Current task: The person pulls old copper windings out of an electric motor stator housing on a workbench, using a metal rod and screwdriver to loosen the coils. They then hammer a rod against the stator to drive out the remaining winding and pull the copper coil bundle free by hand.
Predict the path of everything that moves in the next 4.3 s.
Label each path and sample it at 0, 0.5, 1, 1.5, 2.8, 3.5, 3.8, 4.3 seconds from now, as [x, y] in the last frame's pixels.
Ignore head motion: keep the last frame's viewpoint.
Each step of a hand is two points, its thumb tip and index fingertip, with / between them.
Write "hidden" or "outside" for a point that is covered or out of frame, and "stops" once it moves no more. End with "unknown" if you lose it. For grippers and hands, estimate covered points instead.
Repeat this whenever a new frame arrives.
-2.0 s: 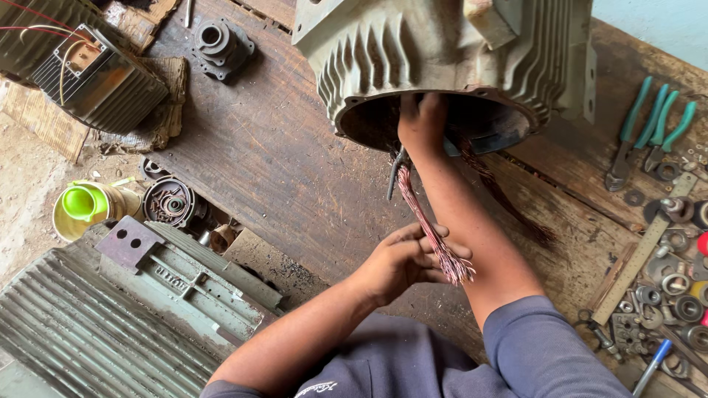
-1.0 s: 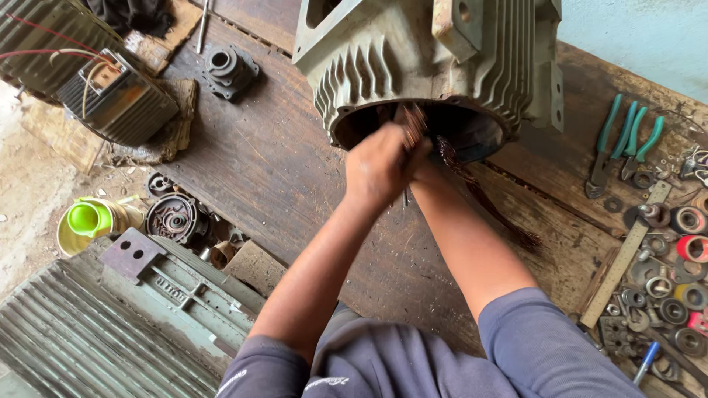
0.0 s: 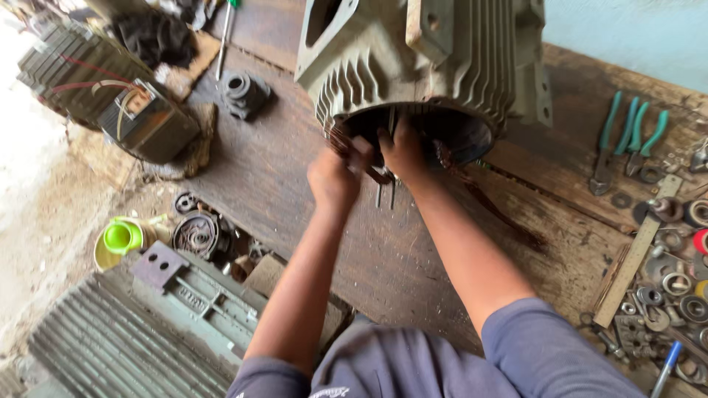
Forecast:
forked metal rod: [388, 166] [393, 174] [401, 165] [407, 162] [410, 136] [414, 165] [415, 165] [424, 151]
twisted copper wire bundle: [356, 155] [432, 198] [432, 198] [447, 181] [385, 152] [430, 144] [415, 139] [378, 165]
left hand: [367, 146]/[358, 146] [405, 204]/[382, 183] [402, 184]/[413, 192] [411, 187]/[417, 193] [441, 193]/[434, 183] [434, 191]/[438, 200] [433, 193]/[434, 204] [444, 196]/[443, 194]
right hand: [376, 121]/[399, 94] [377, 129]/[389, 123] [409, 144]/[396, 150] [443, 172]/[438, 173] [390, 164]/[396, 143] [414, 147]/[424, 137] [407, 151]/[421, 135] [391, 182]/[387, 162]

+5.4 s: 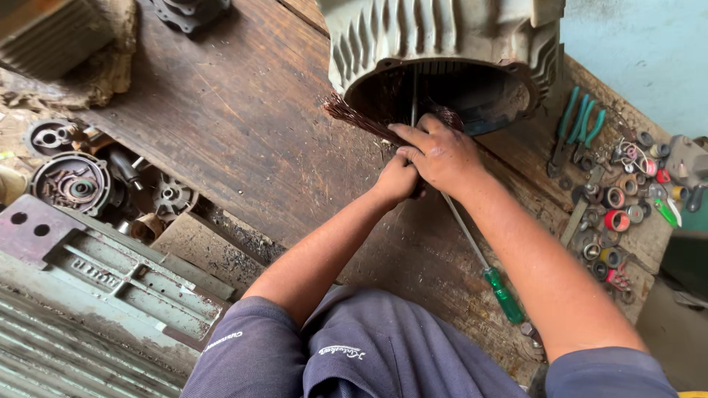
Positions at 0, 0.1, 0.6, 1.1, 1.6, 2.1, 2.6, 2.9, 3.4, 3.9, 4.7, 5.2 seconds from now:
forked metal rod: [415, 111] [415, 113] [414, 103] [409, 118] [412, 121] [414, 123] [417, 120] [418, 119] [422, 119] [407, 124] [413, 129] [412, 133]
twisted copper wire bundle: [367, 124] [367, 125] [359, 130] [360, 125] [360, 125] [366, 127] [359, 126] [355, 123] [362, 136] [365, 143] stops
left hand: [420, 161]/[424, 165] [423, 156]/[417, 158] [425, 160]/[426, 163] [417, 159]/[420, 169] [424, 173]/[416, 189] [399, 134]/[396, 129] [394, 138]/[386, 136] [390, 137]/[384, 136] [397, 147]/[388, 136] [391, 151]/[379, 143] [395, 151]/[385, 144] [390, 152]/[379, 140]
right hand: [395, 148]/[387, 123] [395, 150]/[386, 125] [390, 153]/[390, 140] [454, 154]/[432, 145] [409, 165]/[401, 174] [415, 167]/[410, 171] [412, 167]/[396, 172] [404, 161]/[395, 177] [406, 164]/[411, 182] [413, 148]/[407, 159] [405, 66]/[401, 69] [410, 68]/[410, 83]

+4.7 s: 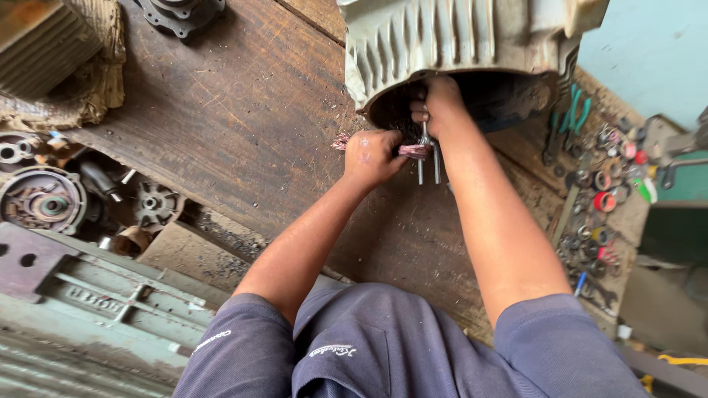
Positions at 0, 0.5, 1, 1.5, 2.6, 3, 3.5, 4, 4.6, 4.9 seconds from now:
forked metal rod: [425, 130] [423, 134] [424, 136] [429, 133] [438, 115] [430, 87] [431, 102] [435, 102] [431, 106] [424, 114]
twisted copper wire bundle: [382, 147] [378, 148] [381, 138] [380, 129] [396, 135] [376, 129] [391, 119] [396, 130] [411, 132] [386, 147]
left hand: [408, 152]/[397, 146] [402, 153]/[391, 142] [395, 166]/[402, 145] [438, 158]/[445, 164] [459, 153]/[457, 167] [456, 142]/[451, 161] [447, 128]/[440, 145] [449, 130]/[442, 147] [441, 128]/[435, 147] [433, 137]/[424, 156]
right hand: [415, 68]/[412, 71] [419, 69]/[420, 84] [420, 69]/[421, 84] [404, 86]/[410, 90] [387, 154]/[386, 148] [380, 168]/[381, 142] [377, 151]/[368, 131] [382, 115]/[371, 129] [416, 174]/[406, 165] [405, 167]/[396, 166]

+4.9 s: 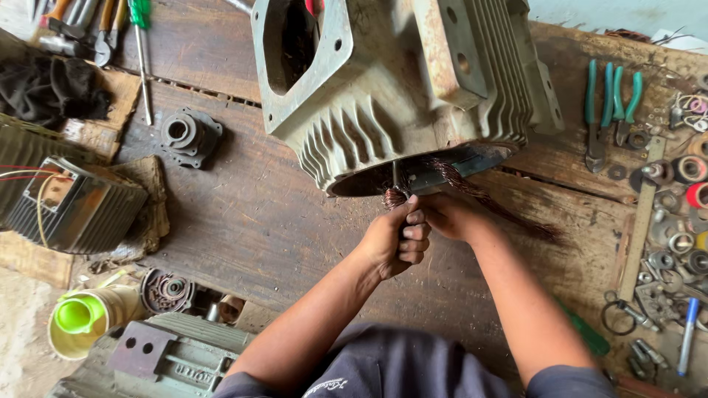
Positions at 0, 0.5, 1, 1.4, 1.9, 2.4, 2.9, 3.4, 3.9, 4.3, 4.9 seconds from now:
forked metal rod: [396, 179] [388, 184] [390, 183] [380, 186] [395, 181] [398, 188] [386, 187] [386, 185] [380, 183] [371, 189] [366, 195]
twisted copper wire bundle: [395, 198] [399, 199] [412, 195] [417, 196] [419, 195] [419, 201] [440, 198] [436, 206] [421, 193] [410, 197] [399, 196]
left hand: [412, 198]/[406, 220] [409, 203]/[403, 227] [409, 201]/[406, 225] [381, 193]/[389, 223] [423, 201]/[414, 221] [426, 210]/[416, 229] [405, 207]/[397, 227] [395, 203]/[385, 226] [385, 203]/[376, 230] [370, 205]/[365, 235] [363, 211]/[360, 235]
right hand: [416, 215]/[408, 215] [438, 204]/[446, 207] [432, 207]/[430, 207] [423, 207]/[419, 208] [428, 204]/[452, 213] [436, 200]/[468, 192] [447, 219]/[457, 191] [467, 203]/[468, 194] [430, 184]/[435, 176] [421, 164]/[421, 166] [381, 170]/[385, 175]

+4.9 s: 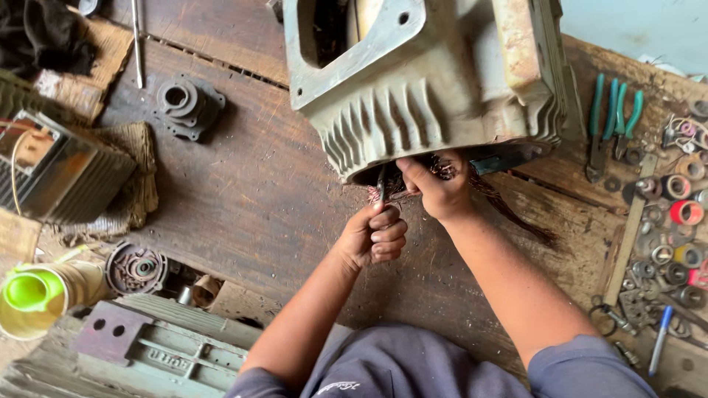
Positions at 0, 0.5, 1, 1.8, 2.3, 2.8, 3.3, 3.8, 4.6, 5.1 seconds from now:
forked metal rod: [382, 185] [383, 172] [375, 171] [384, 137] [390, 158] [390, 145] [397, 180] [393, 198] [406, 218] [400, 210]
twisted copper wire bundle: [418, 188] [430, 197] [428, 199] [356, 201] [354, 202] [353, 202] [409, 211] [401, 182] [378, 194] [389, 191]
left hand: [377, 201]/[372, 225] [403, 208]/[392, 213] [389, 197]/[374, 195] [398, 200]/[400, 185] [410, 201]/[406, 183] [402, 205]/[380, 189] [403, 209]/[379, 197] [408, 210]/[413, 208] [421, 211]/[420, 212] [409, 210]/[419, 209]
right hand: [405, 160]/[408, 166] [424, 171]/[430, 179] [404, 190]/[415, 201] [327, 218]/[340, 205] [325, 220]/[332, 207] [331, 232]/[342, 207] [388, 201]/[388, 181] [373, 194]/[391, 197] [356, 216]/[354, 205] [366, 214]/[354, 203]

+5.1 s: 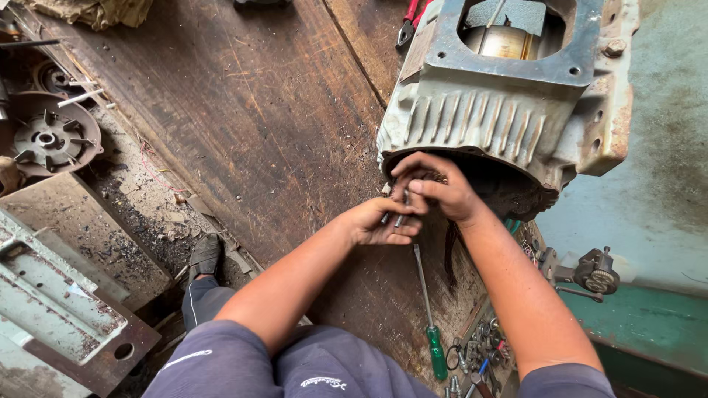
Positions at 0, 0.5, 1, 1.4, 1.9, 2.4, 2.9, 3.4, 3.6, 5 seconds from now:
forked metal rod: [403, 202] [400, 205] [397, 204] [409, 192] [421, 156] [413, 161] [409, 168] [423, 160] [417, 175] [394, 178]
twisted copper wire bundle: [426, 180] [422, 186] [419, 185] [430, 200] [397, 181] [370, 174] [344, 172] [386, 175] [394, 179] [386, 196]
left hand: [412, 207]/[420, 210] [419, 212]/[413, 214] [411, 203]/[405, 207] [413, 208]/[405, 214] [403, 211]/[397, 212] [400, 206]/[392, 215] [398, 201]/[398, 210] [408, 204]/[407, 210] [409, 209]/[399, 212] [420, 264]/[412, 235]
right hand: [409, 186]/[392, 172] [416, 196]/[399, 184] [417, 193]/[402, 184] [432, 182]/[427, 159] [381, 196]/[373, 188] [356, 177]/[361, 174] [343, 171]/[358, 165] [372, 172]/[383, 153] [423, 149]/[417, 152] [458, 64]/[476, 51]

